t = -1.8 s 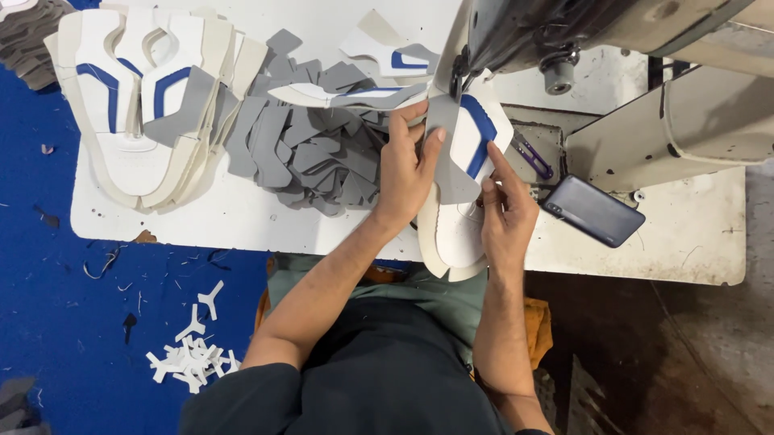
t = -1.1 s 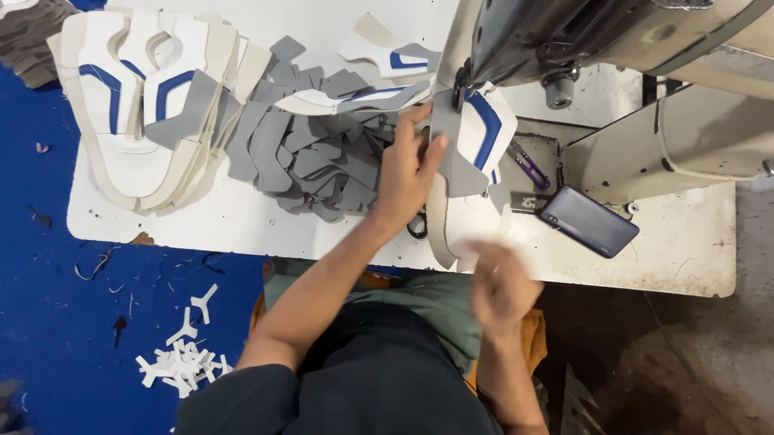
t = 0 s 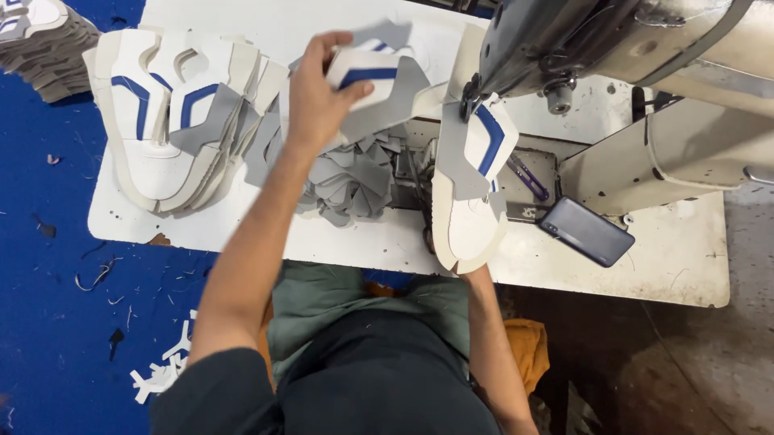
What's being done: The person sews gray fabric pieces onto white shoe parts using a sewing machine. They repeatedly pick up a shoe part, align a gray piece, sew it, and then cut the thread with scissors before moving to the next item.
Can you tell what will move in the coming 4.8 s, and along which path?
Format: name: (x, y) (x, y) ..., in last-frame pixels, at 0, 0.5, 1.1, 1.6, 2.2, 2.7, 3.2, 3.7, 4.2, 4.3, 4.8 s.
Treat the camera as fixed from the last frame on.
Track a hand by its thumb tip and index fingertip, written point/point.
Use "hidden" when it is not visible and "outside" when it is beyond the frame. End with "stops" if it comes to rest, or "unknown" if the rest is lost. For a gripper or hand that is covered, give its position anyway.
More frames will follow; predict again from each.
white shoe upper with blue and gray panels: (468, 169) (468, 169) (468, 169) (469, 170) (469, 171) (471, 171) (469, 170) (468, 155) (468, 142) (465, 144) (450, 135)
large black-handled scissors: (421, 199) (421, 221) (423, 213) (460, 197) stops
left hand: (377, 93)/(357, 47) (384, 157)/(355, 155) (350, 132)/(331, 133) (449, 159)/(432, 118) (472, 171)/(455, 145) (454, 142)/(444, 120) (450, 154)/(442, 128) (447, 118)/(441, 97) (463, 136)/(443, 106) (460, 131)/(441, 107) (456, 111)/(447, 88)
right hand: (428, 238)/(431, 233) (420, 222)/(427, 233) (416, 235)/(430, 227) (459, 274)/(449, 267) (496, 191)/(489, 179) (481, 190)/(483, 187) (484, 184)/(489, 181) (482, 159)/(487, 157) (470, 156)/(475, 167) (469, 156)/(474, 164) (468, 136)/(461, 150)

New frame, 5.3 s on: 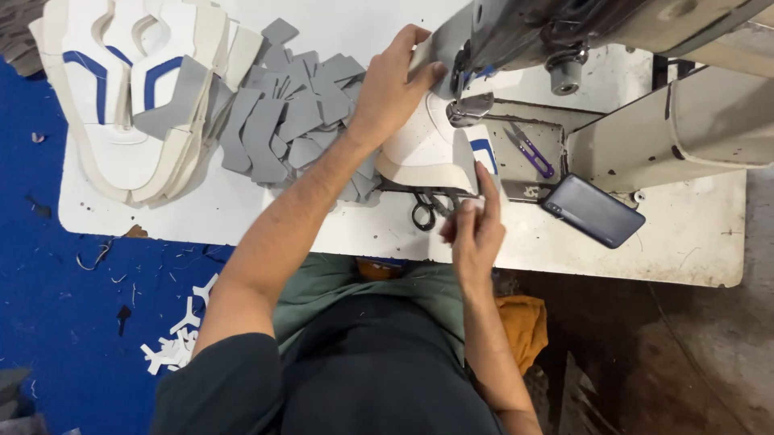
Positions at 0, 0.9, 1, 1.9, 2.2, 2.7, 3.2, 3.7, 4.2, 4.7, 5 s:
white shoe upper with blue and gray panels: (438, 121) (467, 118) (470, 115) (454, 113) (443, 104) (419, 75) (465, 85) stops
left hand: (446, 68)/(431, 40) (436, 116)/(416, 89) (437, 120)/(411, 95) (433, 106)/(432, 97) (435, 123)/(433, 120) (440, 100)/(448, 109) (426, 148)/(432, 143) (438, 225)/(434, 225) (439, 226)/(434, 227) (429, 234)/(430, 226) (230, 141)/(185, 136)
right hand: (472, 196)/(482, 171) (503, 130)/(551, 94) (523, 123)/(562, 90) (663, 182)/(767, 189) (488, 159)/(503, 125) (504, 119)/(515, 86) (468, 229)/(442, 225) outside (459, 426)/outside (486, 336)/(476, 341) (441, 280)/(417, 270)

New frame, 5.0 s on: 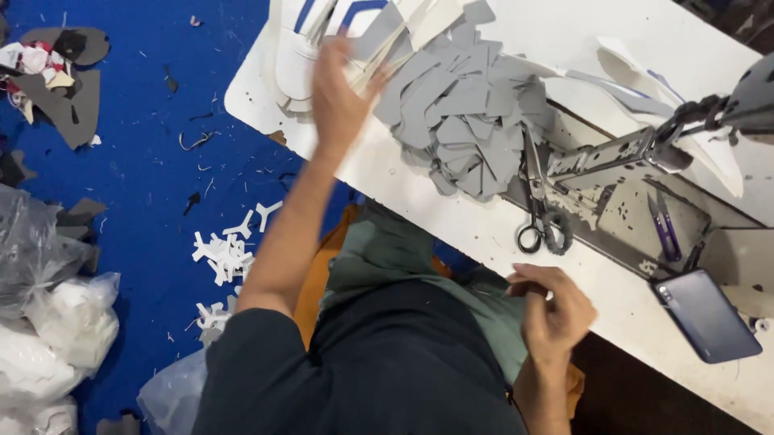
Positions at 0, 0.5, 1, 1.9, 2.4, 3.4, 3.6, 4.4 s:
white shoe upper with blue and gray panels: (327, 36) (347, 20) (516, 178) (563, 212) (550, 208) (551, 205) (547, 207) (555, 210)
gray angled fabric piece: hidden hidden hidden hidden hidden (434, 122) (460, 159) (502, 197)
left hand: (389, 71)/(352, 48) (324, 23)/(281, 4) (444, 178)/(446, 155) (514, 213)/(515, 190) (412, 108)/(400, 88) (433, 146)/(428, 135) (455, 185)/(454, 168) (495, 213)/(492, 204)
right hand: (542, 289)/(526, 268) (512, 283)/(497, 266) (542, 302)/(529, 274) (531, 245)/(561, 227) (518, 227)/(541, 209) (526, 225)/(540, 206) (525, 226)/(539, 207) (533, 229)/(539, 207)

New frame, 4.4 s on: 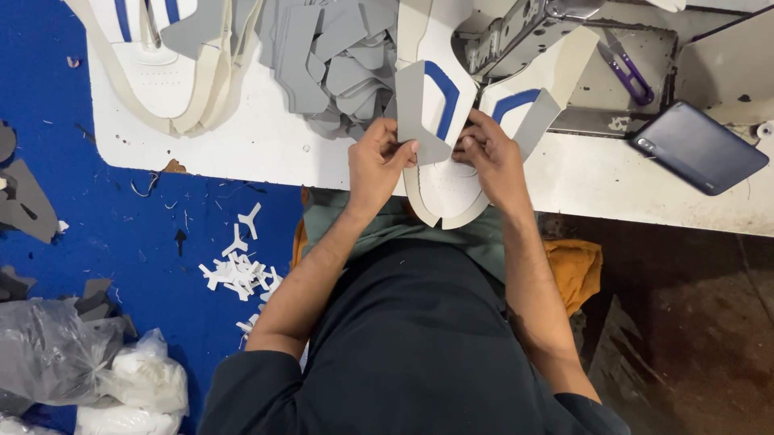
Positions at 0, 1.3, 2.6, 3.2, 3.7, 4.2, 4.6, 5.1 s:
white shoe upper with blue and gray panels: (466, 115) (462, 120) (471, 129) (497, 87) (484, 25) outside (481, 2) (552, 69)
gray angled fabric piece: (416, 121) (431, 126) (437, 154) (515, 36) outside outside outside (529, 59)
left hand: (415, 141)/(408, 133) (436, 154)/(430, 140) (435, 132)/(436, 140) (533, 40)/(534, 10) outside outside outside (536, 35)/(522, 12)
right hand: (465, 140)/(462, 112) (467, 163)/(487, 119) (471, 193)/(518, 152) (607, 99)/(630, 74) (576, 80)/(600, 47) (613, 19)/outside (624, 8)/outside (681, 133)/(697, 112)

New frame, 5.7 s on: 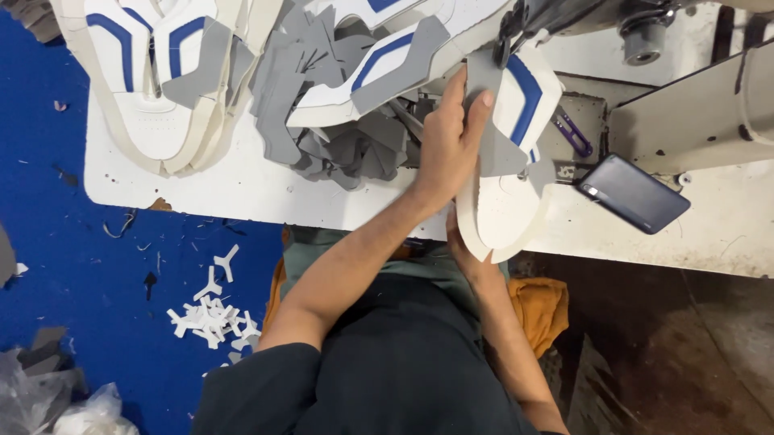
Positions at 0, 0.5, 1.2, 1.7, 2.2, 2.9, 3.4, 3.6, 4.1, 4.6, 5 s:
white shoe upper with blue and gray panels: (393, 60) (407, 45) (367, 42) (355, 37) hidden hidden hidden hidden hidden hidden hidden
white shoe upper with blue and gray panels: (508, 143) (486, 146) (486, 146) (486, 146) (486, 146) (514, 146) (506, 132) (499, 136) (505, 130) (515, 111) (494, 100)
gray angled fabric piece: (490, 123) (473, 125) (473, 125) (473, 125) (473, 125) (480, 118) (479, 111) (479, 112) (484, 102) (495, 81) (491, 72)
large black-handled scissors: (414, 126) (434, 178) (397, 265) (445, 189) (398, 171) (432, 187) stops
left hand: (487, 102)/(470, 67) (378, 83)/(342, 48) (345, 93)/(304, 97) (346, 108)/(322, 122) unknown
right hand: (451, 217)/(450, 197) (450, 200)/(456, 177) (474, 290)/(414, 257) (494, 188)/(444, 183) (402, 208)/(418, 177) (540, 197)/(538, 174) (500, 151)/(506, 152) (501, 151)/(508, 156) (512, 136)/(520, 143) (520, 109)/(528, 115) (498, 105)/(502, 114)

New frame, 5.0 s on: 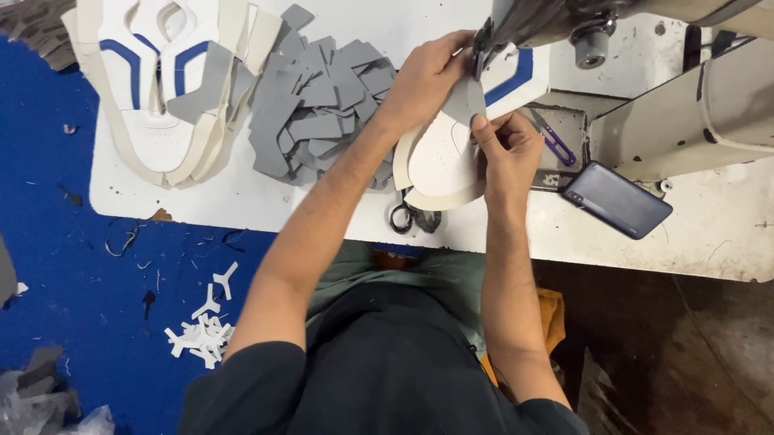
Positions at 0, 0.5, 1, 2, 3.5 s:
white shoe upper with blue and gray panels: (466, 115) (468, 116) (454, 111) (477, 114) (478, 96)
gray angled fabric piece: (466, 91) (464, 90) (461, 71) (460, 49) (435, 53)
left hand: (471, 50)/(477, 37) (461, 93)/(445, 58) (458, 71)/(454, 39) (453, 50)/(446, 15) (445, 83)/(436, 61)
right hand: (477, 120)/(481, 128) (473, 118)/(477, 124) (471, 102)/(464, 119) (481, 183)/(508, 150) (544, 124)/(570, 89)

